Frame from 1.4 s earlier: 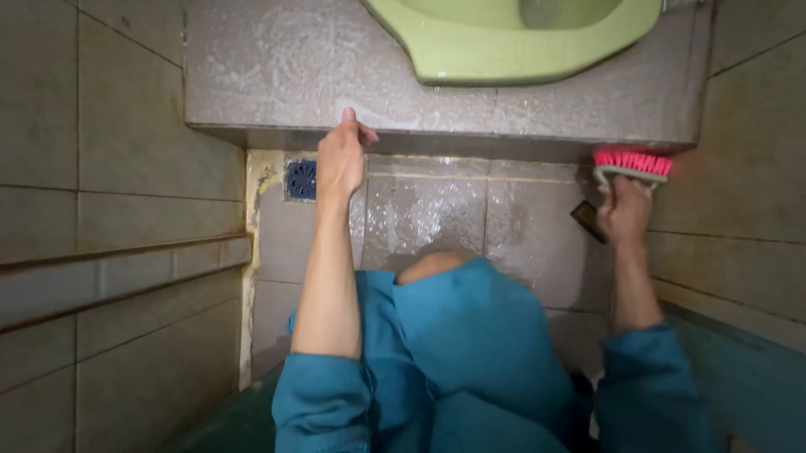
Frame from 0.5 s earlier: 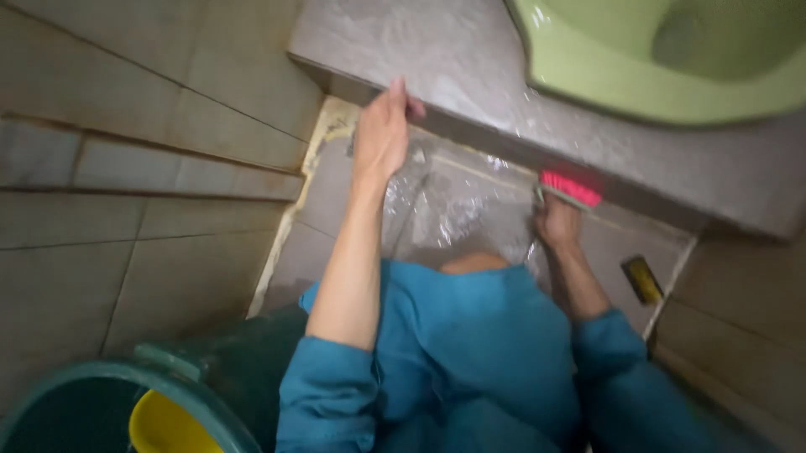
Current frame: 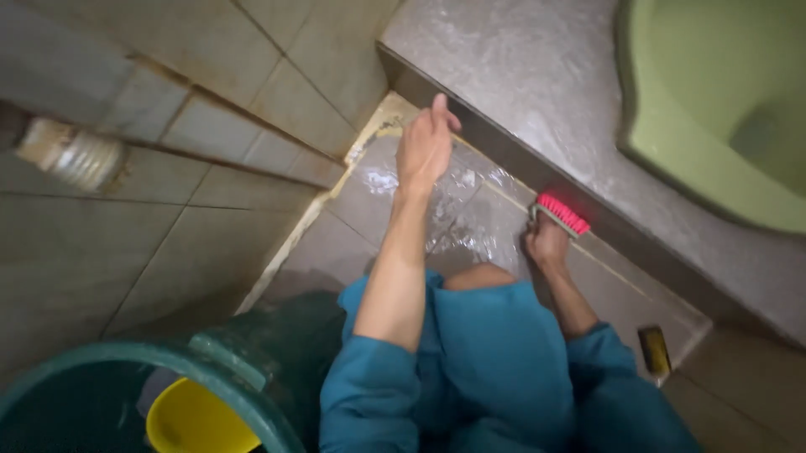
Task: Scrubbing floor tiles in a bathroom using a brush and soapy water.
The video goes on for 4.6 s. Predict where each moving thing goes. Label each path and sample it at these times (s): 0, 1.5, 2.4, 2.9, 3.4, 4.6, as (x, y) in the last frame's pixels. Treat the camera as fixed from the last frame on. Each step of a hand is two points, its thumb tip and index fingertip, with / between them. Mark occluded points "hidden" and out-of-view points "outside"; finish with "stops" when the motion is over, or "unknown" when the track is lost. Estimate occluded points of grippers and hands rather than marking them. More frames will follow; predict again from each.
scrub brush with pink bristles and pale green handle: (560, 215) (499, 142) (446, 86) (452, 122) (440, 115) (487, 154)
left hand: (439, 97)/(454, 130) (369, 81)/(388, 108) (356, 118)/(361, 119) (344, 139)/(328, 124) (367, 148)/(355, 137) (374, 103)/(379, 102)
right hand: (532, 230)/(529, 212) (468, 153)/(473, 141) (420, 112)/(419, 104) (424, 133)/(430, 129) (422, 127)/(426, 127) (467, 168)/(472, 169)

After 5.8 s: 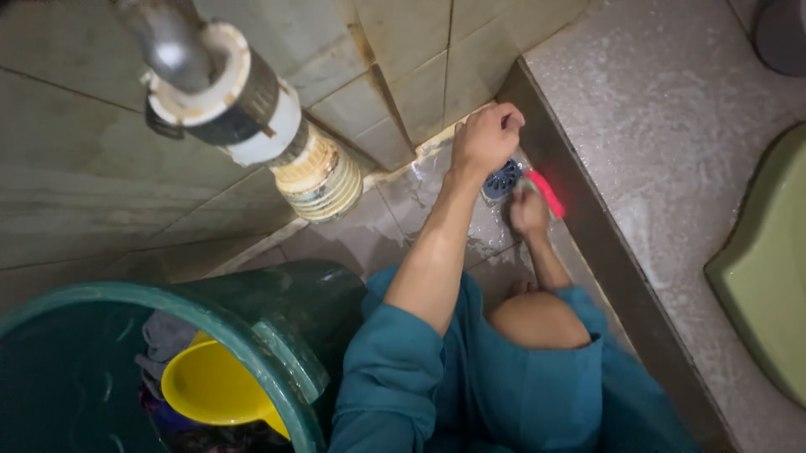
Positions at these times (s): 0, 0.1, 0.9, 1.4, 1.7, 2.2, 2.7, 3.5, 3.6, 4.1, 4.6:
scrub brush with pink bristles and pale green handle: (542, 193) (550, 211) (534, 131) (525, 120) (529, 143) (537, 191) (535, 200) (565, 223) (564, 225) (560, 206) (519, 137)
left hand: (515, 116)/(518, 118) (509, 113)/(515, 115) (479, 120)/(479, 120) (465, 119)/(471, 117) (459, 111)/(465, 111) (470, 113)/(475, 112) (482, 120)/(484, 118) (575, 113)/(578, 114) (571, 115)/(570, 113) (552, 118)/(556, 118) (475, 113)/(479, 111)
right hand: (514, 188)/(517, 194) (523, 200)/(522, 201) (495, 124)/(501, 128) (491, 120)/(497, 118) (493, 142)/(500, 139) (510, 189)/(517, 191) (513, 195)/(516, 198) (542, 218)/(539, 236) (541, 219)/(539, 237) (540, 195)/(541, 209) (496, 123)/(502, 136)

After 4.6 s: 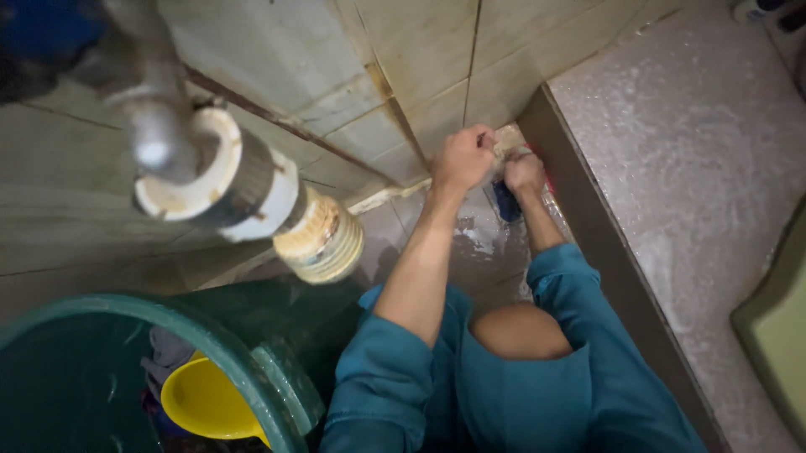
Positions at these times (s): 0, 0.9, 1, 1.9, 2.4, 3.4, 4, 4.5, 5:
scrub brush with pink bristles and pale green handle: (534, 164) (506, 162) (504, 158) (534, 165) (549, 198) (532, 251) (517, 290) (531, 285) (522, 335)
left hand: (488, 137)/(493, 135) (464, 133)/(471, 135) (463, 137)/(469, 135) (471, 146)/(475, 146) (470, 147)/(476, 151) (519, 241)/(526, 237) (444, 295)/(446, 284) (522, 328)/(526, 320) (506, 310)/(510, 305)
right hand: (512, 149)/(518, 162) (483, 168)/(491, 177) (486, 163)/(485, 172) (502, 160)/(511, 152) (523, 185)/(524, 187) (534, 241)/(527, 247) (531, 261)/(527, 266) (540, 277)/(535, 278) (535, 312)/(532, 305)

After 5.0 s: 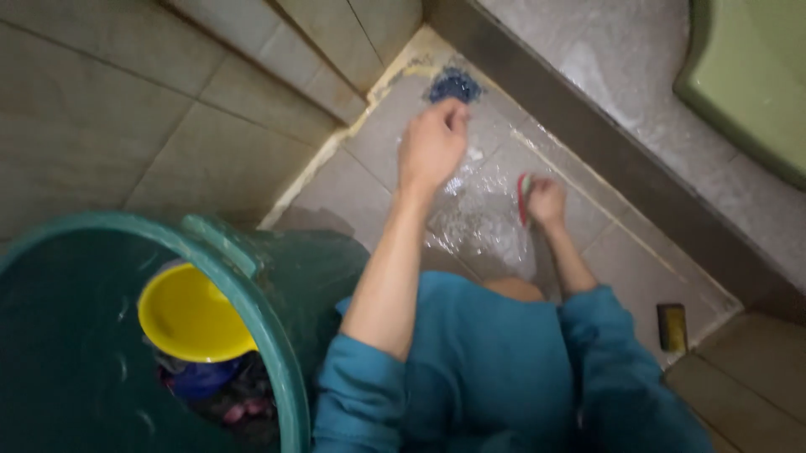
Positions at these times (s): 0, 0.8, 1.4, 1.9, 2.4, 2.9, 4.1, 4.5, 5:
scrub brush with pink bristles and pale green handle: (525, 199) (577, 204) (577, 221) (596, 219) (595, 209) (598, 234) (598, 243) (639, 251) (620, 257)
left hand: (461, 111)/(466, 110) (487, 118)/(491, 120) (513, 113)/(517, 111) (500, 110)/(503, 111) (506, 103)/(517, 97) (505, 100)/(512, 98) (610, 178)/(612, 164) (659, 184)/(667, 172) (665, 195)/(675, 190)
right hand: (527, 170)/(522, 168) (585, 181)/(579, 183) (596, 200)/(589, 205) (623, 197)/(621, 195) (617, 190)/(606, 197) (616, 216)/(606, 217) (622, 230)/(609, 228) (648, 239)/(634, 249) (641, 258)/(646, 254)

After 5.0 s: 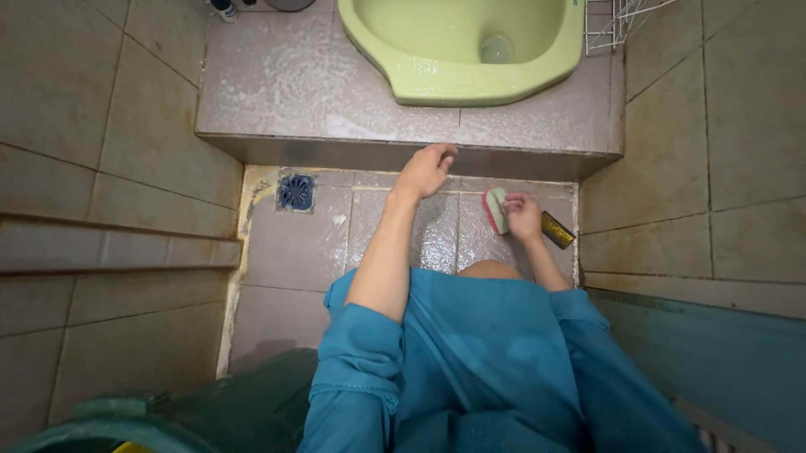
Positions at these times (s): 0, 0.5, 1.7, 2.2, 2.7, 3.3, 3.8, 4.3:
scrub brush with pink bristles and pale green handle: (497, 210) (487, 207) (507, 210) (536, 231) (548, 214) (532, 229) stops
black rectangular brush with yellow bristles: (555, 229) (555, 229) (555, 229) (561, 221) (578, 207) (573, 203) (571, 202) (600, 182)
left hand: (449, 158)/(454, 151) (449, 167)/(453, 159) (419, 178)/(423, 172) (420, 179)/(423, 175) (416, 183)/(421, 178) (417, 184)/(420, 180) stops
right hand: (506, 200)/(508, 196) (483, 217)/(495, 196) (514, 223)/(530, 199) (529, 248)/(543, 228) (544, 225)/(566, 216) (560, 214)/(577, 216) (554, 219)/(583, 212) (588, 200)/(616, 197)

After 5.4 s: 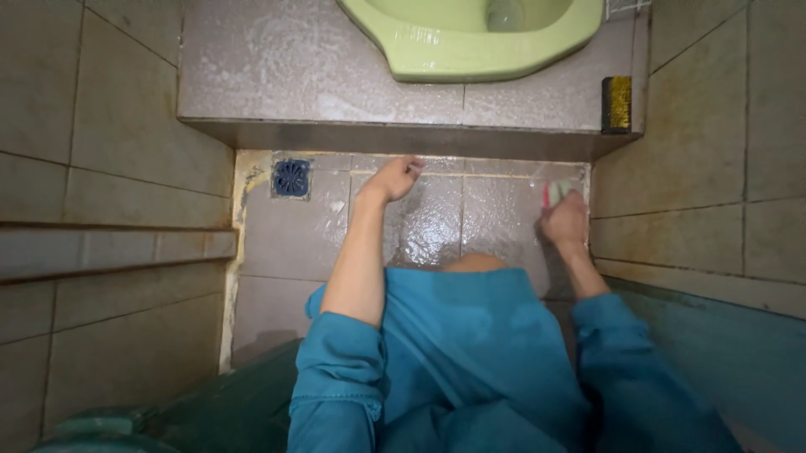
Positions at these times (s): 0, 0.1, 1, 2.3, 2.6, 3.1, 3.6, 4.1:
scrub brush with pink bristles and pale green handle: (558, 196) (575, 186) (529, 195) (524, 177) (515, 177) (485, 174) (484, 183) (555, 186)
left hand: (414, 169)/(420, 164) (412, 173)/(416, 166) (408, 170)/(412, 164) (405, 180)/(407, 173) (400, 180)/(402, 173) stops
right hand: (548, 202)/(572, 188) (560, 197)/(588, 184) (531, 210)/(548, 193) (515, 187)/(533, 174) (509, 186)/(520, 174) (498, 193)/(501, 170) (485, 195)/(496, 183) (538, 194)/(565, 186)

